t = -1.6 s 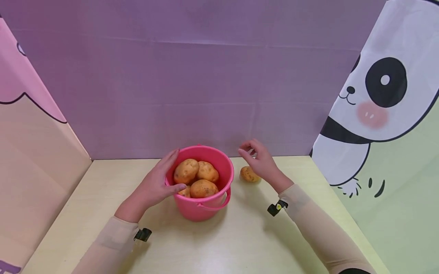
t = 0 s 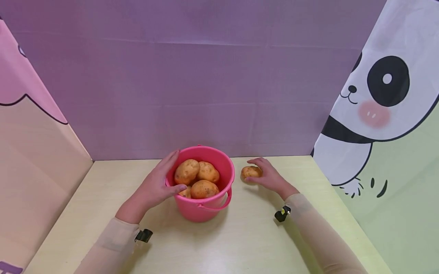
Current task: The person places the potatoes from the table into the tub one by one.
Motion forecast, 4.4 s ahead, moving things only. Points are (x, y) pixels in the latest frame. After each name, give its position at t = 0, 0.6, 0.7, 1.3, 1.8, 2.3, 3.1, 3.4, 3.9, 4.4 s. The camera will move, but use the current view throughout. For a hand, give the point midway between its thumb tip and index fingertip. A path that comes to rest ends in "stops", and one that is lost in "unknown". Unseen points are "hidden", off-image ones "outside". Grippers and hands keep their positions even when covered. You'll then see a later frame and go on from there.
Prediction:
oblong yellow-brown potato: (252, 174) (250, 173) (251, 173) (252, 173) (253, 171) (253, 166) (249, 160) (248, 159) (246, 156) (239, 153)
right hand: (240, 171) (238, 172) (238, 173) (239, 173) (241, 171) (239, 167) (236, 162) (234, 159) (232, 156) (226, 154)

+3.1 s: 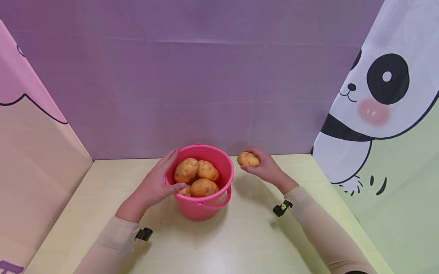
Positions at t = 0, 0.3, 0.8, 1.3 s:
oblong yellow-brown potato: (248, 159) (248, 157) (246, 154) (239, 152)
right hand: (235, 160) (234, 158) (232, 155) (226, 153)

